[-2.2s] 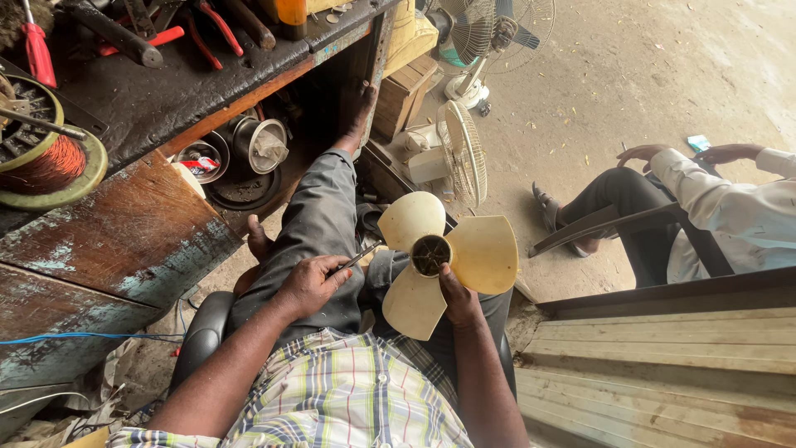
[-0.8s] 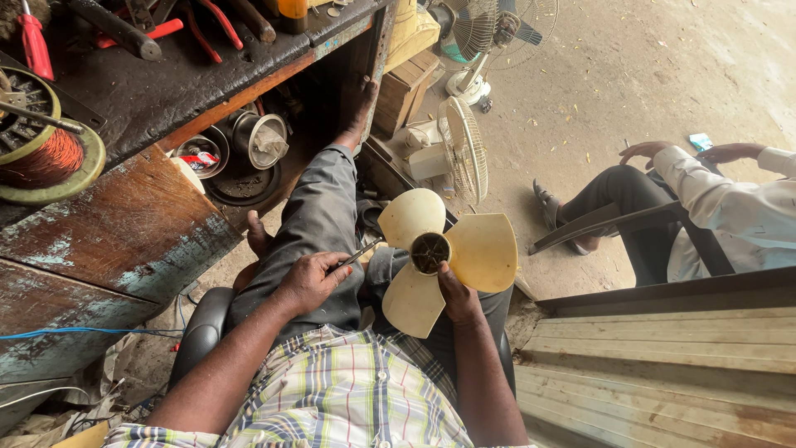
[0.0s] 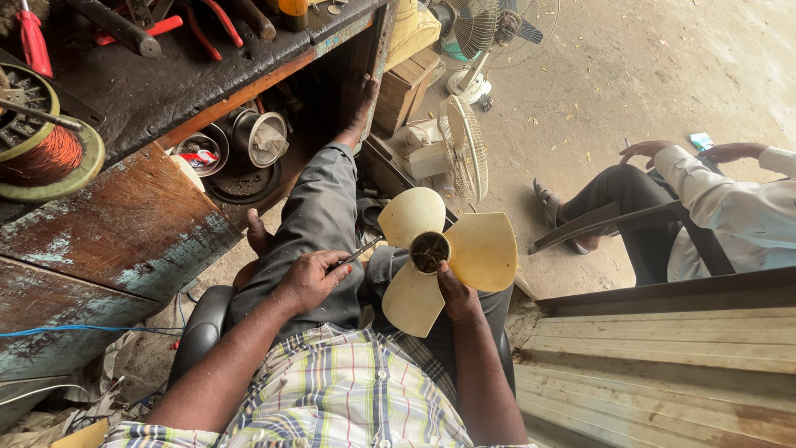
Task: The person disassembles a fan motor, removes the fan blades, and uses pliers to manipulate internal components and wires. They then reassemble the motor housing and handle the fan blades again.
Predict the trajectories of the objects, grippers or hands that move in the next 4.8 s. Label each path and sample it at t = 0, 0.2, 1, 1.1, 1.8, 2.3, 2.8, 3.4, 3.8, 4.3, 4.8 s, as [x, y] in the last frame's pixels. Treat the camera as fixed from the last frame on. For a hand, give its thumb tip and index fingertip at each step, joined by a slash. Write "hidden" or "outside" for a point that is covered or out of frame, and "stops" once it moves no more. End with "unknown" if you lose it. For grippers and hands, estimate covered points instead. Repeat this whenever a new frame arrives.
thin metal shaft: [353, 255] [353, 255] [353, 256] [353, 256] [353, 255] [354, 256] [397, 257] [424, 255] [421, 258] [408, 260] [404, 265]
left hand: [350, 268]/[350, 259] [350, 268]/[350, 260] [351, 268]/[351, 259] [351, 269]/[351, 261] [351, 268]/[350, 260] [351, 268]/[350, 260] [377, 270]/[382, 255] [395, 265]/[393, 259] [388, 269]/[389, 262] [405, 266]/[393, 264] [396, 273]/[392, 278]
right hand: [443, 263]/[437, 255] [444, 263]/[436, 253] [443, 263]/[437, 253] [444, 263]/[437, 254] [443, 263]/[435, 254] [449, 261]/[440, 252] [456, 264]/[434, 253] [455, 267]/[438, 248] [446, 277]/[436, 250] [411, 285]/[424, 254] [420, 294]/[448, 231]

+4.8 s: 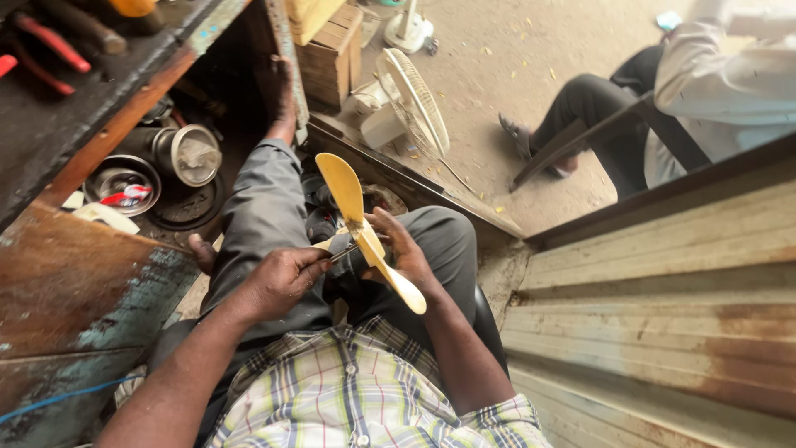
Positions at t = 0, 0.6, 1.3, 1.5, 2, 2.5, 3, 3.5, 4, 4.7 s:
cream three-blade fan propeller: [366, 239] [344, 237] [356, 246] [364, 255] [357, 278] [375, 270] [364, 261] [366, 285] [363, 251] [284, 188]
thin metal shaft: [338, 255] [335, 260] [332, 265] [342, 272] [348, 285] [350, 282] [343, 275] [356, 292] [337, 263] [320, 267]
left hand: [330, 265]/[331, 271] [316, 259]/[330, 271] [330, 269]/[347, 276] [332, 277]/[347, 289] [336, 292]/[353, 298] [339, 293]/[352, 288] [332, 285]/[347, 286] [342, 301]/[357, 299] [328, 276]/[337, 271] [305, 226]/[315, 225]
right hand: [364, 278]/[377, 208] [417, 224]/[398, 209] [413, 264]/[416, 224] [399, 281]/[369, 245] [378, 293]/[338, 306] [398, 282]/[386, 245] [397, 275]/[365, 220] [377, 287]/[347, 296] [390, 249]/[393, 207] [353, 261]/[339, 261]

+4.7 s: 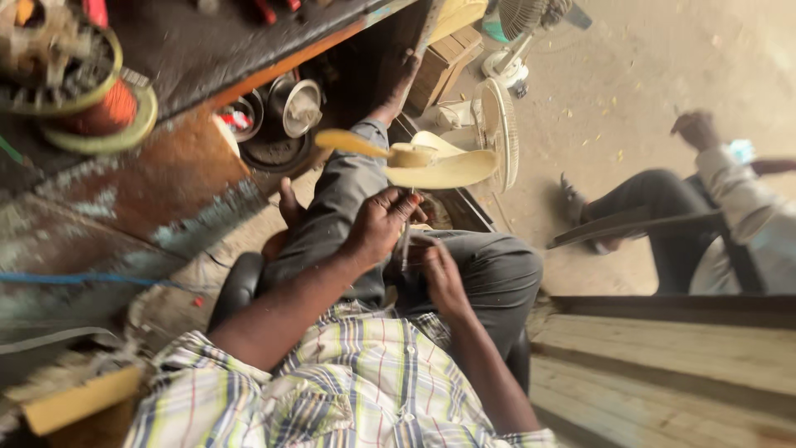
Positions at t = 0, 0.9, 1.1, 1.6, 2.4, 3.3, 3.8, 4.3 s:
cream three-blade fan propeller: [412, 159] [438, 193] [439, 194] [432, 195] [450, 191] [428, 193] [420, 188] [422, 188]
thin metal shaft: [405, 243] [439, 258] [437, 256] [434, 251] [440, 239] [426, 233] stops
left hand: [415, 201]/[422, 204] [429, 213]/[435, 190] [423, 215]/[433, 193] [434, 218]/[439, 207] [428, 213]/[424, 197] [416, 211]/[415, 180] [409, 203]/[408, 183] [410, 206]/[408, 184]
right hand: [434, 250]/[417, 244] [451, 254]/[430, 265] [451, 254]/[428, 265] [444, 255]/[422, 268] [452, 250]/[428, 264] [429, 251]/[415, 260] [433, 247]/[414, 255] [421, 248]/[420, 253]

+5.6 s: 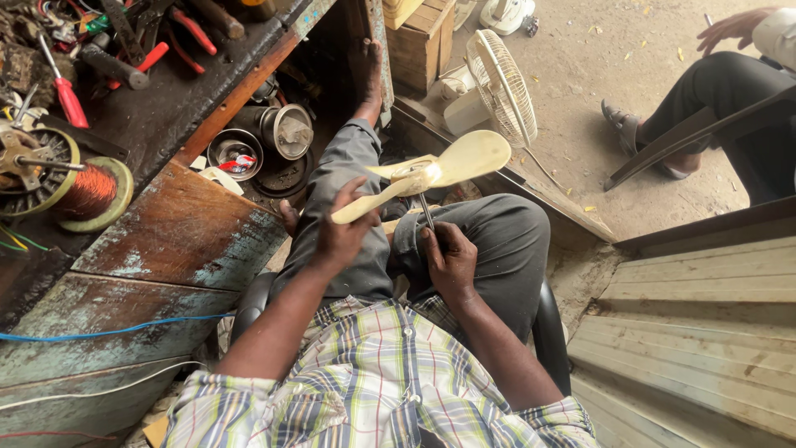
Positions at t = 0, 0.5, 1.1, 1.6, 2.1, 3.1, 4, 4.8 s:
left hand: [375, 211]/[366, 182] [355, 196]/[351, 180] [359, 200]/[350, 194] [386, 214]/[365, 172] [401, 194]/[389, 189] [387, 201]/[376, 181] [320, 220]/[310, 203] [366, 202]/[354, 197]

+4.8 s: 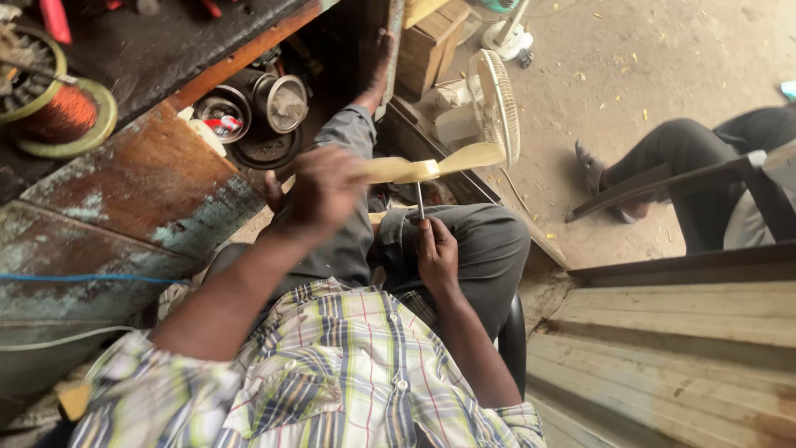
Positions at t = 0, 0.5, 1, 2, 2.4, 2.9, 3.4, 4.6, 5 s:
cream three-blade fan propeller: [417, 171] [420, 168] [425, 167] [437, 160] [432, 163] [424, 169] [425, 174] [425, 165] [422, 168]
thin metal shaft: [420, 203] [424, 199] [428, 198] [437, 195] [434, 198] [426, 201] [432, 219] [427, 197] [422, 199]
left hand: [373, 178]/[361, 170] [293, 207]/[285, 195] [438, 206]/[435, 163] [335, 189]/[328, 157] [347, 196]/[337, 167] [407, 162]/[399, 158] [313, 186]/[308, 183] [388, 242]/[391, 238] [384, 246]/[388, 243]
right hand: [424, 223]/[412, 225] [426, 218]/[417, 221] [414, 221]/[417, 215] [442, 215]/[429, 222] [437, 215]/[423, 221] [428, 219]/[417, 224] [440, 215]/[430, 225] [432, 212]/[419, 218] [428, 215]/[416, 219]

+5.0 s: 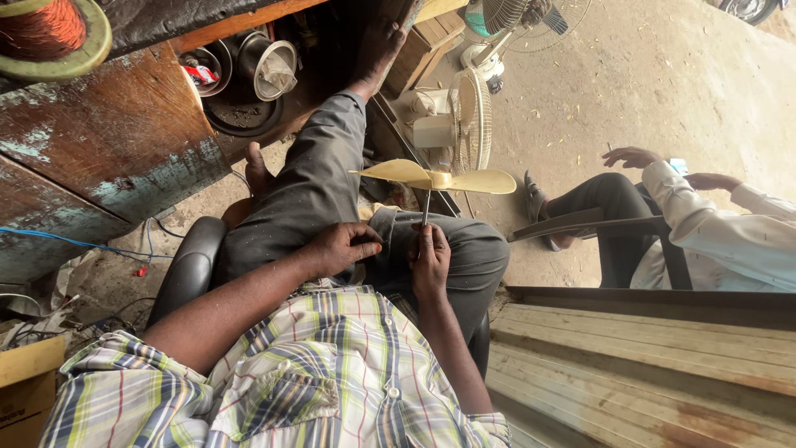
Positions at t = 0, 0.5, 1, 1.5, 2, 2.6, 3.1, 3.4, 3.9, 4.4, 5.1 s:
cream three-blade fan propeller: [432, 180] [441, 179] [441, 183] [443, 187] [436, 186] [437, 187] [443, 198] [434, 225] [427, 239] [428, 222] [435, 232]
left hand: [379, 250]/[380, 247] [383, 249]/[383, 241] [390, 255]/[390, 250] [392, 258]/[392, 252] [393, 258]/[393, 251] [394, 259]/[392, 254] [392, 252]/[400, 232] [417, 281]/[435, 239] [413, 274]/[424, 251] [424, 277]/[437, 252] [412, 266]/[430, 233]
right hand: [428, 227]/[414, 229] [433, 227]/[422, 228] [434, 234]/[423, 236] [433, 236]/[424, 238] [430, 237]/[420, 236] [430, 239]/[421, 237] [430, 248]/[417, 248] [430, 283]/[430, 272] [415, 310]/[422, 292] [406, 285]/[429, 263] [425, 293]/[413, 304]

